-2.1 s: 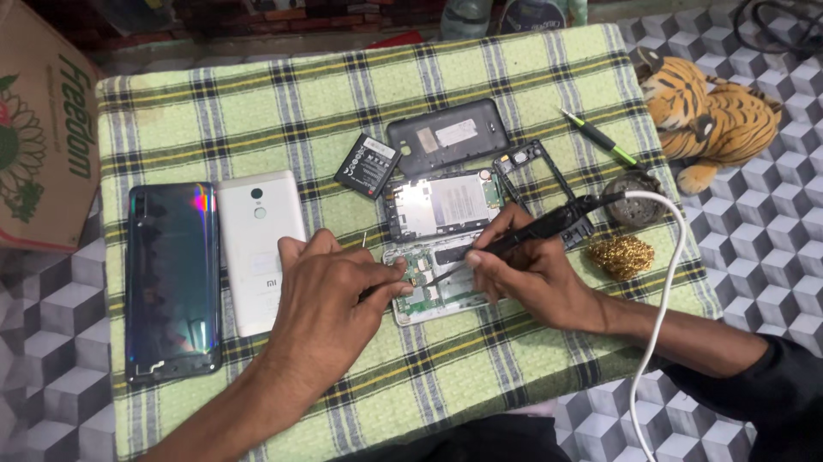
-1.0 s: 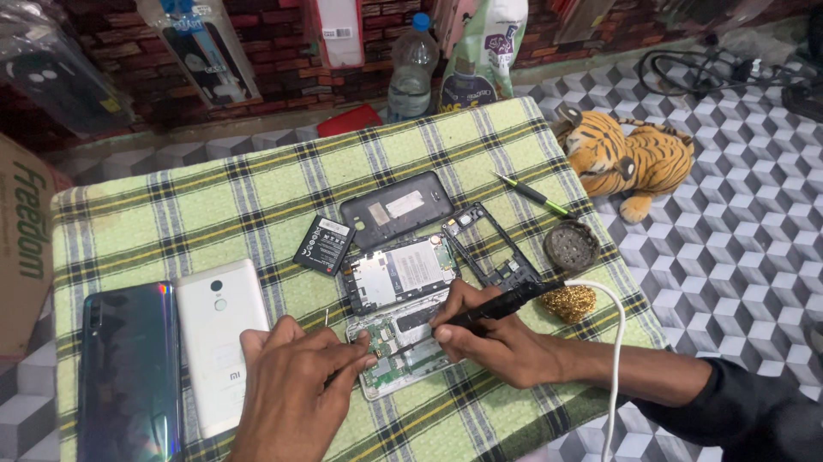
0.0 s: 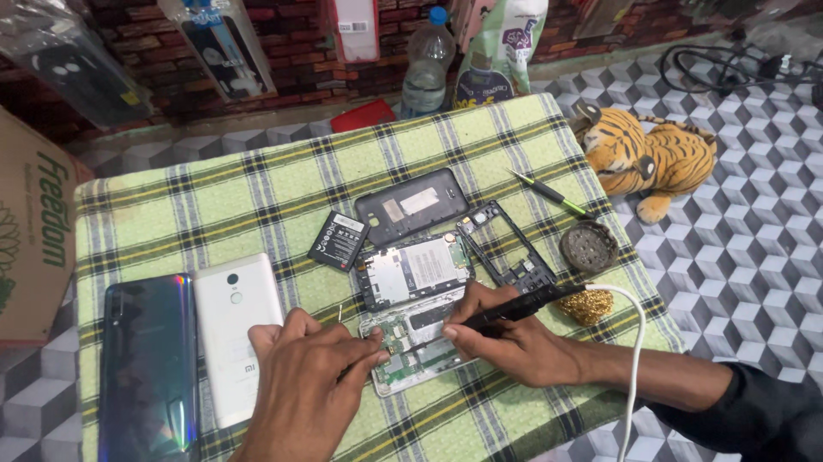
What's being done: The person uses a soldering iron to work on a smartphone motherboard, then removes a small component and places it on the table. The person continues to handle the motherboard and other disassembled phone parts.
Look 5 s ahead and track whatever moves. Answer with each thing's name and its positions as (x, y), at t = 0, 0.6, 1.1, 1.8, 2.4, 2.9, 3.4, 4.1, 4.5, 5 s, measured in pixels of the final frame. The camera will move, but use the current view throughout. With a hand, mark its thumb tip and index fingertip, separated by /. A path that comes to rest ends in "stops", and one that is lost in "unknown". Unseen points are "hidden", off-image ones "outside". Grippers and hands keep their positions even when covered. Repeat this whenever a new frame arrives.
black soldering iron with white cord: (514, 308) (529, 332) (520, 330) (506, 336) (508, 336) (505, 343) (499, 349) (502, 347) (505, 345) (508, 356)
left hand: (387, 362)/(383, 344) (376, 383)/(372, 358) (375, 380)/(370, 361) (366, 377)/(366, 359) (362, 379)/(364, 363) (362, 380)/(360, 364) (359, 383)/(359, 362) (364, 379)/(366, 362) (379, 385)/(365, 367) (374, 385)/(365, 365)
right hand: (451, 335)/(458, 337) (459, 356)/(473, 359) (452, 357)/(468, 353) (438, 362)/(451, 354) (441, 359)/(455, 359) (436, 362)/(452, 360) (431, 366)/(447, 365) (433, 371)/(453, 364) (435, 368)/(456, 365) (437, 372)/(458, 370)

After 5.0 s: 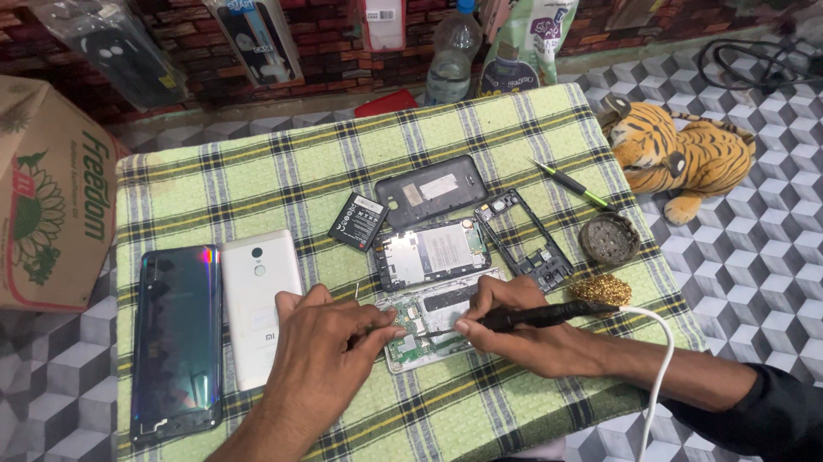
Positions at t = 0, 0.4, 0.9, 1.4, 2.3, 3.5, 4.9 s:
black soldering iron with white cord: (532, 316) (539, 319) (540, 308) (542, 301) (523, 307) (528, 296) (527, 285)
left hand: (403, 335)/(394, 319) (403, 334)/(394, 318) (401, 336)/(396, 320) (422, 335)/(407, 324) (384, 338)/(378, 333) (398, 322)/(378, 317) (383, 306)/(378, 308)
right hand: (462, 328)/(482, 329) (468, 326)/(489, 326) (466, 328)/(487, 323) (477, 326)/(492, 321) (453, 331)/(470, 326) (456, 301)/(480, 317) (464, 290)/(486, 293)

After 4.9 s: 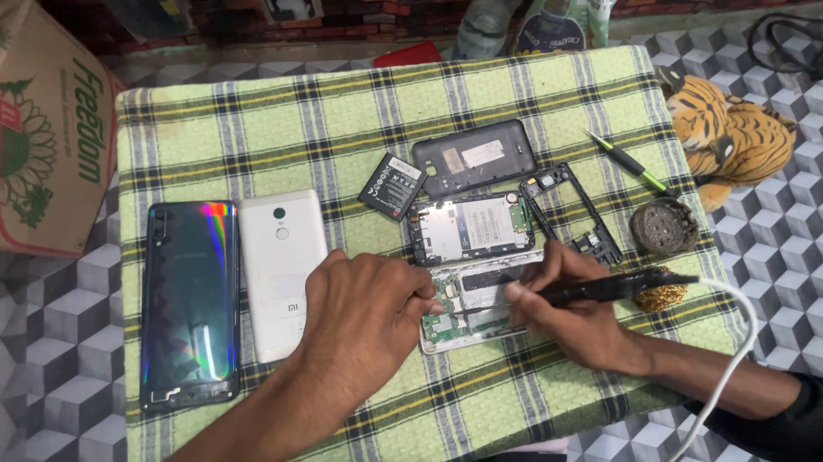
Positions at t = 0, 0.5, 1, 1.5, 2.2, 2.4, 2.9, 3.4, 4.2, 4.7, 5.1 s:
black soldering iron with white cord: (592, 290) (590, 285) (583, 284) (587, 290) (593, 293) (595, 292) (594, 284) (599, 290) (599, 294) (589, 312) (575, 292)
left hand: (430, 303)/(422, 303) (431, 306)/(424, 307) (440, 310)/(427, 300) (447, 317)/(425, 307) (439, 309)/(424, 304) (437, 316)/(421, 310) (437, 312)/(421, 314) (436, 311)/(419, 313) (433, 310)/(419, 314) stops
right hand: (516, 289)/(541, 295) (515, 285)/(541, 292) (508, 292)/(530, 294) (508, 298)/(532, 297) (515, 296)/(534, 300) (516, 294)/(535, 301) (517, 289)/(539, 293) (521, 291)/(544, 299) (520, 297)/(540, 298) (508, 314)/(529, 307) (504, 306)/(522, 300)

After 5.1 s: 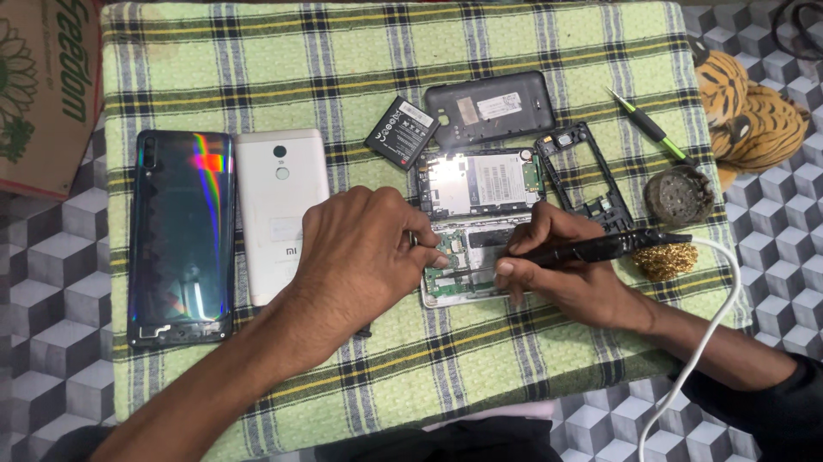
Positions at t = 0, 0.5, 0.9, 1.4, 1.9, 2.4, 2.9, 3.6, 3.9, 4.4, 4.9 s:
black soldering iron with white cord: (585, 250) (592, 257) (594, 286) (595, 299) (599, 313) (608, 317) (615, 318) (622, 246) (624, 244) (615, 215) (605, 212)
left hand: (434, 259)/(419, 253) (432, 256)/(422, 250) (435, 257)/(423, 247) (423, 252)/(420, 246) (421, 248)/(424, 243) (419, 249)/(421, 242) (437, 261)/(423, 252) (440, 263)/(425, 255) (439, 263)/(422, 253) (432, 255)/(428, 252) (447, 262)/(431, 256)
right hand: (510, 262)/(529, 256) (513, 260)/(536, 263) (505, 282)/(528, 274) (505, 297)/(531, 284) (505, 301)/(537, 291) (511, 293)/(547, 295) (516, 291)/(557, 298) (535, 243)/(558, 253) (534, 242)/(559, 252) (532, 237)/(546, 236) (531, 234)/(533, 245)

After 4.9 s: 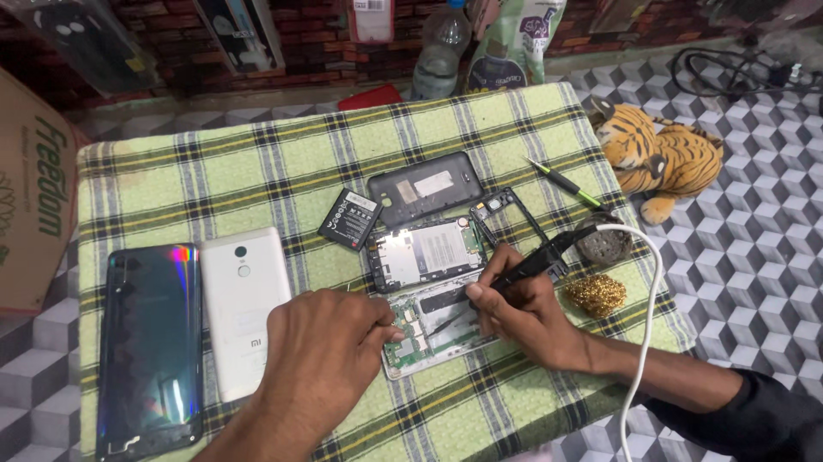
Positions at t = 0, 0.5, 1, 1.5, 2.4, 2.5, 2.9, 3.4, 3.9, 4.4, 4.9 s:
right hand: (475, 292)/(480, 301) (484, 287)/(488, 293) (481, 282)/(484, 287) (485, 280)/(486, 286) (486, 277)/(486, 283) (485, 278)/(484, 281) (470, 293)/(476, 286) (472, 291)/(476, 288) (479, 282)/(483, 282) stops

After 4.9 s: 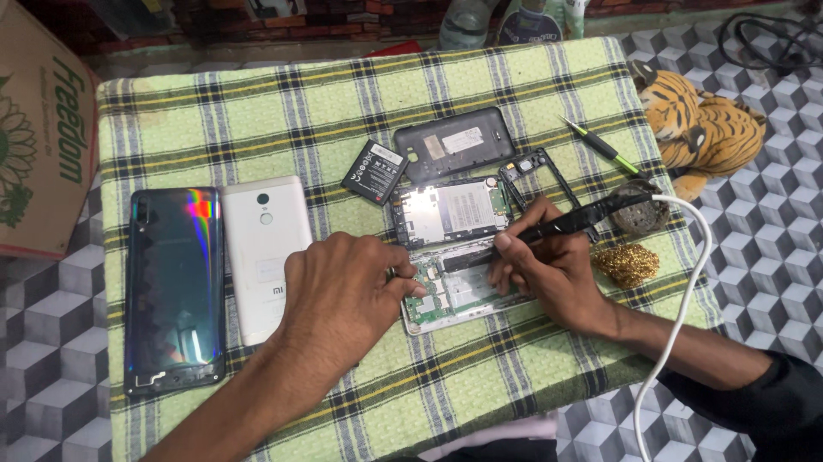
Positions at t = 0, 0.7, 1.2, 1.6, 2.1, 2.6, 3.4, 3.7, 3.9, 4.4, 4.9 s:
black soldering iron with white cord: (566, 223) (564, 222) (563, 221) (559, 221) (548, 219) (552, 218) (558, 216) (557, 220) (561, 220) (568, 243) (569, 301)
right hand: (507, 240)/(511, 240) (505, 244)/(507, 242) (501, 248)/(505, 242) (499, 244)/(502, 240) (492, 244)/(498, 238) (498, 241)/(499, 238) (502, 242)/(503, 242) (503, 241)/(504, 243) (503, 242)/(506, 243) (505, 260)/(510, 256) (495, 296)/(514, 288)

